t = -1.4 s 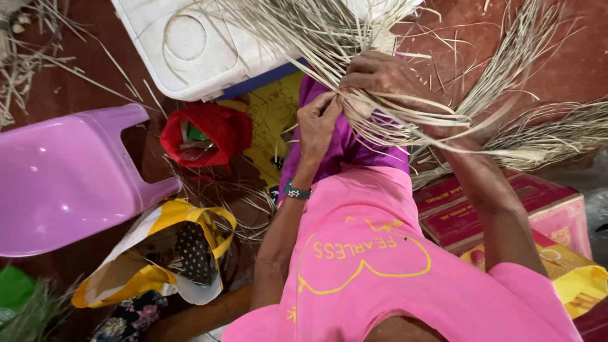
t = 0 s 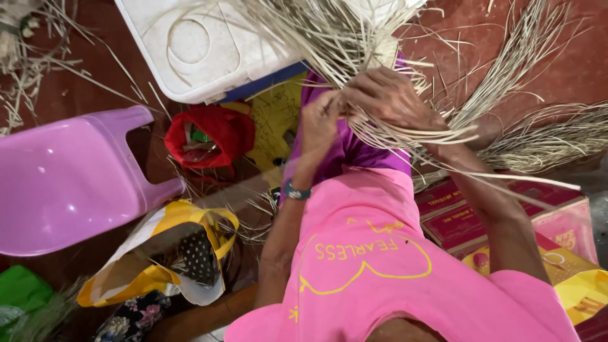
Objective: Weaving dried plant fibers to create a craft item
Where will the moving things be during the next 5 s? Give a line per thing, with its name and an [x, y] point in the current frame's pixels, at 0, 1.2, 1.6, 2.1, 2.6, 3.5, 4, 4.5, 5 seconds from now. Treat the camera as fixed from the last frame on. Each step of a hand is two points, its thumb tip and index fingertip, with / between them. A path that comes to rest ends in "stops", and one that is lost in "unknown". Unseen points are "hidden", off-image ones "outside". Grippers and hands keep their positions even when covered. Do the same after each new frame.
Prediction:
partly woven straw piece with loose fibers: [376, 70] [374, 68] [371, 71] [371, 66] [372, 64] [375, 61] [370, 62] [375, 63] [360, 71]
left hand: [345, 99]/[352, 95] [343, 100]/[350, 88] [341, 102]/[345, 101] [339, 101]/[344, 93] [352, 99]/[355, 91] [343, 101]/[354, 105] [339, 90]/[348, 82] [336, 102]/[341, 88] [228, 25]/[228, 28]
right hand: [347, 106]/[344, 91] [342, 106]/[345, 89] [357, 102]/[351, 98] [346, 88]/[342, 75] [352, 90]/[354, 87] [349, 76]/[353, 77] [333, 138]/[357, 94] [364, 125]/[370, 121] [424, 131]/[425, 137]

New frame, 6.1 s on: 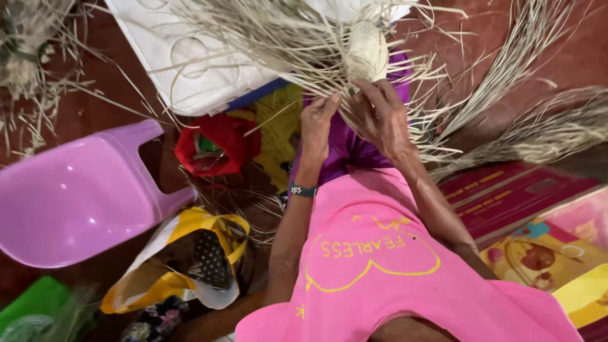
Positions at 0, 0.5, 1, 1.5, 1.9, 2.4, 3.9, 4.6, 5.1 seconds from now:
partly woven straw piece with loose fibers: [365, 66] [347, 63] [354, 70] [343, 75] [346, 73] [346, 72] [346, 80] stops
left hand: [342, 96]/[343, 95] [337, 92]/[326, 81] [331, 89]/[300, 80] [304, 110]/[298, 108] [315, 113]/[318, 109] [311, 110]/[317, 124] [329, 111]/[333, 109] [334, 111]/[341, 104] [331, 119]/[329, 109]
right hand: [359, 97]/[353, 81] [336, 97]/[331, 89] [260, 245]/[256, 229] [356, 98]/[357, 99] [353, 94]/[359, 98] [354, 94]/[359, 98] [335, 110]/[327, 109] [340, 101]/[326, 102] [341, 106]/[332, 107]

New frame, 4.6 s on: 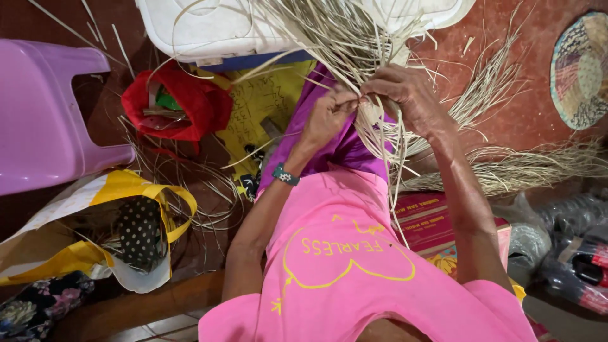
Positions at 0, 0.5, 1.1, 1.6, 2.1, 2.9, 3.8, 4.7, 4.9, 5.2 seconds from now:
left hand: [355, 103]/[365, 98] [354, 110]/[355, 100] [363, 103]/[365, 99] [355, 108]/[359, 100] [351, 109]/[356, 101] [362, 108]/[362, 98] [359, 111]/[365, 98] [361, 95]/[363, 94] [376, 92]/[371, 99] [340, 57]/[342, 56]
right hand: [371, 94]/[358, 90] [371, 100]/[363, 97] [370, 114]/[364, 107] [366, 112]/[360, 110] [370, 110]/[366, 107] [363, 96]/[361, 90] [366, 91]/[368, 87] [345, 128]/[351, 109] [344, 135]/[347, 123] [397, 125]/[392, 118]

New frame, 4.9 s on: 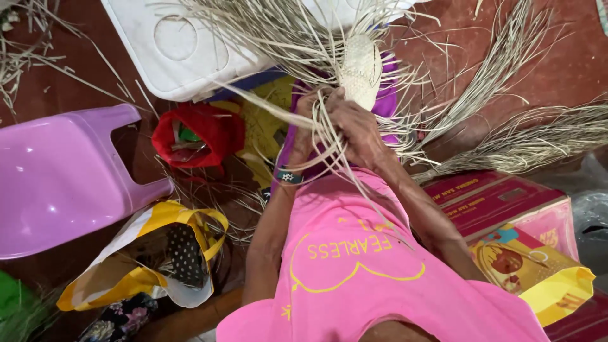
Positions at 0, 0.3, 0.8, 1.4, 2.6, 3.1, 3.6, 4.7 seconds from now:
left hand: [344, 89]/[342, 97] [303, 65]/[306, 63] [219, 4]/[237, 19] [334, 86]/[330, 82] [337, 81]/[316, 59] [329, 127]/[329, 123] [322, 104]/[325, 114] [329, 111]/[333, 111]
right hand: [324, 137]/[324, 125] [369, 119]/[363, 111] [416, 110]/[459, 91] [333, 116]/[347, 126] [330, 137]/[328, 139] [338, 79]/[336, 74] [365, 87]/[369, 76] [343, 84]/[351, 59]

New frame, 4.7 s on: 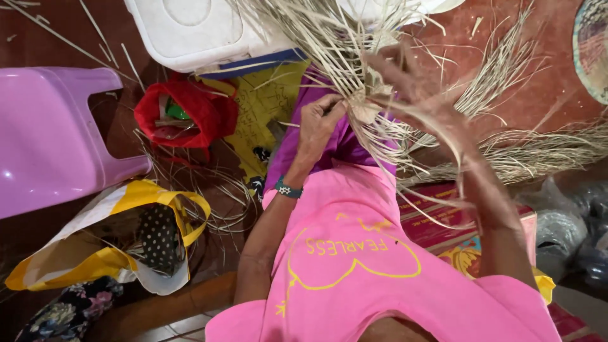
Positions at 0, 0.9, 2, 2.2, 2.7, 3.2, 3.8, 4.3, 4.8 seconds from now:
right hand: [367, 78]/[378, 53] [352, 93]/[349, 89] [351, 101]/[343, 93] [353, 102]/[345, 92] [354, 108]/[347, 101] [353, 120]/[349, 114] [353, 96]/[364, 91] [355, 91]/[357, 88] [362, 93]/[369, 91]

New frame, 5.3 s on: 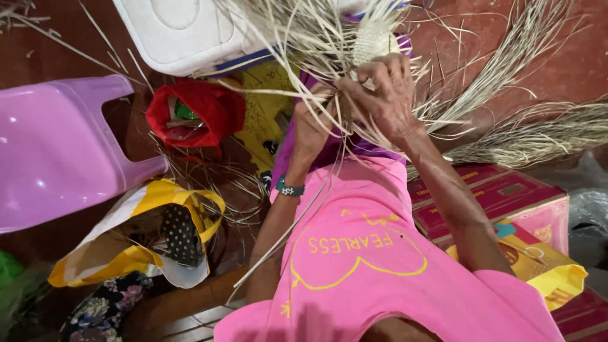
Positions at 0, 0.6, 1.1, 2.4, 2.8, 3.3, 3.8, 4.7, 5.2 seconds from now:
partly woven straw piece with loose fibers: [369, 59] [368, 60] [371, 65] [374, 65] [373, 65] [374, 69] [393, 66] [393, 63] [387, 65]
left hand: [339, 97]/[342, 95] [335, 106]/[333, 93] [343, 92]/[338, 89] [355, 95]/[355, 85] [337, 114]/[337, 99] [335, 115]/[334, 96] [362, 57]/[353, 60] [270, 6]/[272, 6] [380, 78]/[361, 106]
right hand: [340, 86]/[357, 72] [350, 85]/[359, 86] [359, 103]/[352, 98] [345, 126]/[372, 78] [357, 127]/[359, 105] [357, 124]/[357, 112] [375, 133]/[375, 123] [483, 92]/[502, 82] [380, 94]/[383, 104]

